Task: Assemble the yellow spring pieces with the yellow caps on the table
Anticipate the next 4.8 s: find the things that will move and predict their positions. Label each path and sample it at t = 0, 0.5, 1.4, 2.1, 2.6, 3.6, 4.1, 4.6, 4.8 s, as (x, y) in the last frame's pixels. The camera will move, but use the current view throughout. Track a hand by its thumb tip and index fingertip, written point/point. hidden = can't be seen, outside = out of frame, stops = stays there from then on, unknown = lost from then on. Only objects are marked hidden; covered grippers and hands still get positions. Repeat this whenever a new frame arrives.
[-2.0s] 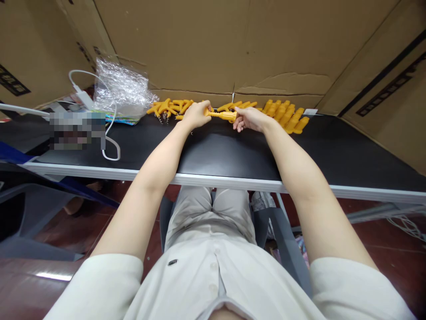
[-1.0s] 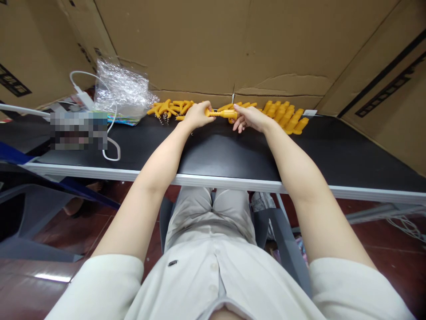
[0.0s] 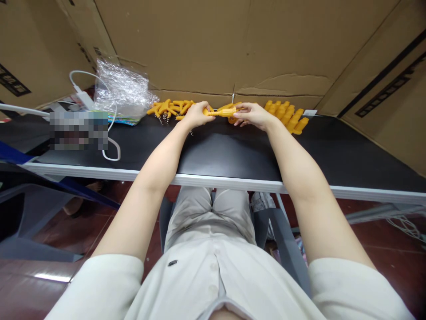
yellow T-handle spring piece: (208, 112) (208, 113) (209, 114) (209, 110) (214, 108) (222, 105) (220, 109) stops
left hand: (212, 120)/(208, 114) (212, 120)/(209, 115) (211, 122)/(207, 115) (214, 119)/(212, 105) (206, 113)/(208, 113) (207, 115)/(208, 118) (206, 116)/(209, 119) (193, 119)/(195, 111) (187, 125)/(188, 116)

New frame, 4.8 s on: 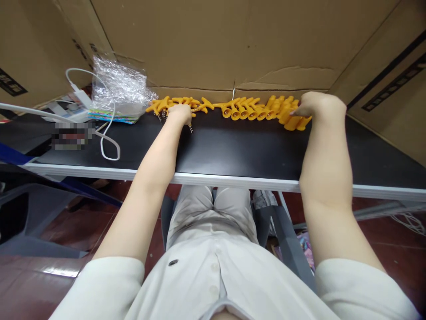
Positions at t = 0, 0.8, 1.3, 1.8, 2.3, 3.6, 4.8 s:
yellow T-handle spring piece: hidden (199, 106) (205, 112) (213, 114) (217, 113) (213, 108) (213, 107)
yellow flared cap: (292, 122) (245, 122) (235, 117) (235, 117) (230, 115) hidden (233, 109)
left hand: (187, 123)/(188, 113) (196, 114)/(199, 113) (205, 114)/(208, 114) (212, 116)/(215, 116) (217, 114)/(220, 114) (209, 113)/(213, 105) (213, 113)/(214, 104)
right hand: (290, 115)/(301, 108) (243, 119)/(244, 116) (233, 127)/(235, 122) (237, 123)/(235, 117) (228, 120)/(229, 114) unknown

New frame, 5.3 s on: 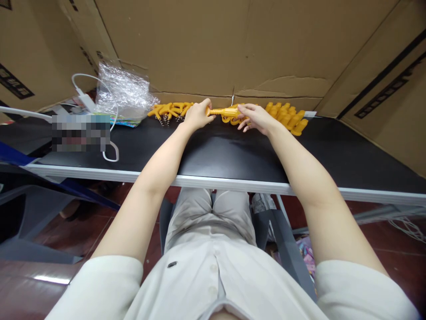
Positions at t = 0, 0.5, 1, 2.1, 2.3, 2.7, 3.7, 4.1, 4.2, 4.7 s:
left hand: (211, 118)/(212, 109) (212, 118)/(213, 108) (211, 118)/(212, 110) (211, 119)/(212, 110) (211, 119)/(213, 109) (211, 119)/(212, 111) (199, 123)/(205, 121) (198, 120)/(205, 118) (197, 119)/(205, 116) (201, 106)/(204, 102)
right hand: (230, 103)/(233, 112) (227, 117)/(233, 111) (230, 117)/(233, 113) (228, 113)/(231, 116) stops

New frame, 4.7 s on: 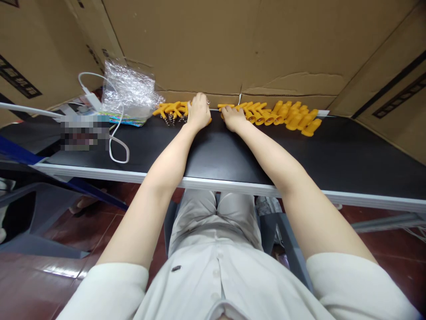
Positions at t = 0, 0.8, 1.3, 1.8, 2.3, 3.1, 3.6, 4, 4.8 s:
yellow T-handle spring piece: (202, 105) (205, 128) (204, 135) (205, 135) (204, 135) (208, 134) (217, 127) stops
yellow flared cap: (311, 127) (312, 128) (312, 129) (312, 131) (276, 130) (249, 120) (247, 123) (247, 124) (249, 118)
left hand: (208, 106)/(211, 101) (221, 120)/(219, 119) (222, 130)/(219, 131) (222, 131)/(219, 131) (222, 131)/(220, 130) (224, 137)/(215, 132) (219, 132)/(217, 128) (218, 130)/(217, 126) (219, 127)/(218, 125)
right hand: (227, 117)/(222, 111) (248, 121)/(245, 110) (309, 117)/(324, 115) (309, 120)/(315, 127) (277, 126)/(277, 127) (242, 129)/(247, 120) (255, 125)/(248, 117) (256, 126)/(249, 120) (254, 123)/(250, 118)

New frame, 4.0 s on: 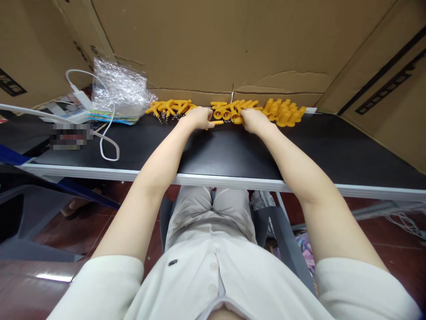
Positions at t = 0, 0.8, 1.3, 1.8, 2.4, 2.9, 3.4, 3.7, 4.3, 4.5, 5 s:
yellow T-handle spring piece: (210, 124) (211, 121) (211, 121) (214, 116) (213, 111) (213, 109) (212, 112) stops
yellow flared cap: (238, 120) (240, 114) (240, 112) (234, 113) stops
left hand: (210, 126)/(210, 123) (211, 123)/(210, 121) (212, 122)/(210, 120) (214, 120)/(215, 115) (210, 118)/(214, 108) (207, 115)/(212, 107) (206, 118)/(209, 111) (208, 119)/(211, 111) (208, 118)/(211, 112) (208, 118)/(212, 110) (211, 120)/(212, 110)
right hand: (247, 122)/(241, 117) (245, 119)/(241, 115) (245, 118)/(241, 113) (239, 118)/(233, 112) (233, 119)/(227, 107) (225, 106)/(232, 114) (228, 111)/(233, 115) (231, 95)/(231, 120) (228, 105)/(235, 117) (231, 100)/(236, 113) (233, 103)/(237, 117)

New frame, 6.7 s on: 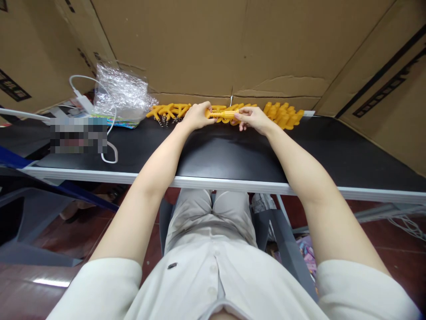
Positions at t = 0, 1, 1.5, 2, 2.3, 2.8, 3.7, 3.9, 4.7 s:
yellow T-handle spring piece: (211, 115) (213, 115) (213, 111) (239, 104) (253, 101) (258, 102) stops
yellow flared cap: (228, 115) (231, 115) (233, 112) (251, 110) (260, 110) (263, 109) (264, 114) stops
yellow T-handle spring piece: hidden hidden hidden hidden hidden hidden hidden (198, 116) (188, 99)
yellow flared cap: hidden hidden hidden hidden hidden hidden (279, 122) (276, 126) (234, 124)
right hand: (227, 114)/(234, 116) (232, 104)/(233, 119) (234, 101)/(233, 114) unknown

